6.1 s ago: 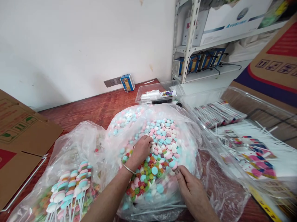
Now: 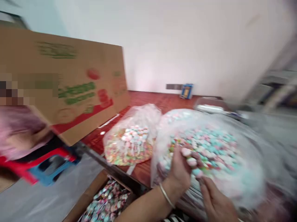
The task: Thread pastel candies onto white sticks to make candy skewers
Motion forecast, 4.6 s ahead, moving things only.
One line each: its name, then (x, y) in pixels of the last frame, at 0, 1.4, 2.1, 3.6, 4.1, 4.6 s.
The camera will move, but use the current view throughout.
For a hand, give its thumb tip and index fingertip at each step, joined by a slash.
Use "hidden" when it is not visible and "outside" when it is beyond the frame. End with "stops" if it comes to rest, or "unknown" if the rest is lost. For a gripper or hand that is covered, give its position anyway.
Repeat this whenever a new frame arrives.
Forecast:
pastel candy skewer: (193, 165) (144, 135) (147, 135) stops
pastel candy skewer: hidden hidden (200, 183) (245, 184) (245, 186) (242, 185)
left hand: (179, 144)/(194, 150) (148, 128)/(145, 129) (184, 168)/(182, 173) (196, 149)/(201, 153) (201, 146)/(204, 148) (200, 153)/(204, 156)
right hand: (203, 186)/(196, 182) (213, 179)/(208, 179) (222, 202)/(218, 201) (248, 189)/(242, 193) (247, 189)/(242, 194) (244, 188)/(241, 195)

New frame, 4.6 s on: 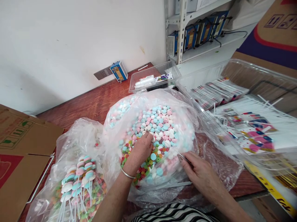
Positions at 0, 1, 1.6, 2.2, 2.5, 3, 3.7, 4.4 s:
pastel candy skewer: (181, 156) (161, 149) (155, 163) (156, 164) (157, 164) (160, 161) (149, 168) (152, 168)
pink round candy: hidden (153, 154) (144, 150) (149, 153) (152, 156) (159, 160) (148, 168) (152, 168)
left hand: (149, 143)/(153, 142) (157, 158)/(155, 153) (149, 154)/(145, 150) (151, 157)/(151, 154) (153, 159)/(154, 157) (139, 167)/(140, 155) (132, 160)/(134, 158) (128, 160)/(132, 157)
right hand: (183, 159)/(183, 166) (161, 155)/(160, 158) (163, 175)/(155, 164) (161, 173)/(159, 183) (161, 174)/(160, 182) (162, 167)/(166, 175) (152, 172)/(157, 180) (157, 174)/(159, 180)

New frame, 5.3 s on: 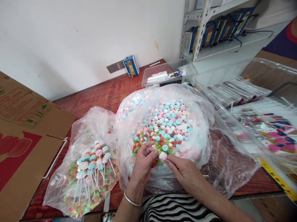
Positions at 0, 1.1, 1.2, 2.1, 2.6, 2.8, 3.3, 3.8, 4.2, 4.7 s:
pastel candy skewer: (163, 157) (189, 141) (190, 140) (191, 140) (186, 143) (179, 145) (179, 141) (171, 153) stops
pink round candy: (163, 157) (189, 141) (191, 141) (192, 140) (186, 144) (180, 145) (179, 141) (175, 158) (176, 156) (174, 155)
white round candy: hidden hidden hidden (167, 140) (167, 148) (167, 148) (172, 147) (160, 141) (162, 142) (165, 144)
left hand: (158, 150)/(155, 144) (160, 123)/(163, 125) (162, 126)/(165, 127) (170, 139)/(167, 139) (169, 151)/(168, 148) (170, 150)/(167, 149) (176, 152)/(170, 146) (164, 143)/(159, 139) (166, 145)/(162, 141) (166, 147)/(166, 142)
right hand: (167, 161)/(169, 169) (190, 146)/(193, 155) (192, 146)/(194, 155) (194, 147)/(193, 154) (190, 151)/(190, 158) (181, 154)/(179, 156) (177, 150)/(175, 150) (179, 164)/(178, 172) (177, 161)/(178, 171) (175, 158)/(174, 167)

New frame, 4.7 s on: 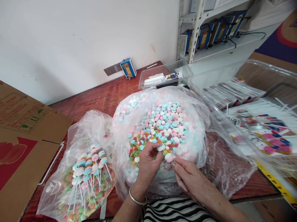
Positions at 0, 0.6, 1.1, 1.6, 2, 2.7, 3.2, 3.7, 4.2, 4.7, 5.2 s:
pastel candy skewer: (167, 155) (165, 152) (166, 155) (166, 147) (162, 154) (160, 155) (160, 155) (160, 157) (165, 153) (178, 139) (182, 140)
pink round candy: (170, 158) (169, 156) (169, 154) (169, 151) (165, 158) (164, 159) (164, 160) (164, 161) (168, 158) (180, 143) (184, 144)
white round candy: (161, 148) (162, 149) (163, 146) (164, 144) (159, 151) (157, 152) (157, 152) (158, 153) (168, 145) (177, 137) hidden
left hand: (162, 151)/(162, 146) (157, 149)/(154, 141) (157, 142)/(162, 148) unknown
right hand: (171, 162)/(170, 171) (170, 163)/(170, 170) (174, 172)/(170, 171) (173, 159)/(173, 168) (170, 164)/(173, 172) (169, 165)/(170, 173) (170, 166)/(172, 175) (169, 166)/(169, 174) (173, 165)/(166, 159) (181, 149)/(177, 154) (186, 150)/(183, 156)

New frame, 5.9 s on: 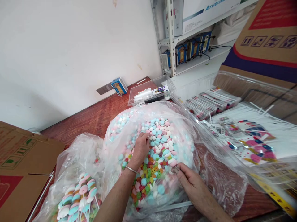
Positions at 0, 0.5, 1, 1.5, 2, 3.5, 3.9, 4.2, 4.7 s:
pastel candy skewer: (170, 158) (169, 158) (169, 152) (157, 166) (152, 173) (139, 177) (100, 183) (75, 188) (64, 206)
pink round candy: (173, 162) (171, 163) (172, 157) (164, 168) (162, 178) hidden hidden hidden hidden
white round candy: hidden hidden (168, 149) (157, 160) (154, 168) hidden hidden hidden hidden
white round candy: hidden hidden (157, 154) (145, 160) (144, 158) (135, 165) hidden hidden hidden
left hand: (147, 139)/(152, 136) (150, 140)/(152, 138) (159, 153)/(157, 150) (149, 161)/(147, 156) (147, 162)/(145, 154) (129, 163)/(137, 157) unknown
right hand: (176, 170)/(176, 177) (175, 170)/(174, 177) (170, 168)/(169, 168) (167, 176)/(167, 183) (165, 186)/(166, 195) (157, 192)/(153, 186) (146, 176)/(143, 175) (171, 205)/(172, 210) (173, 204)/(172, 212)

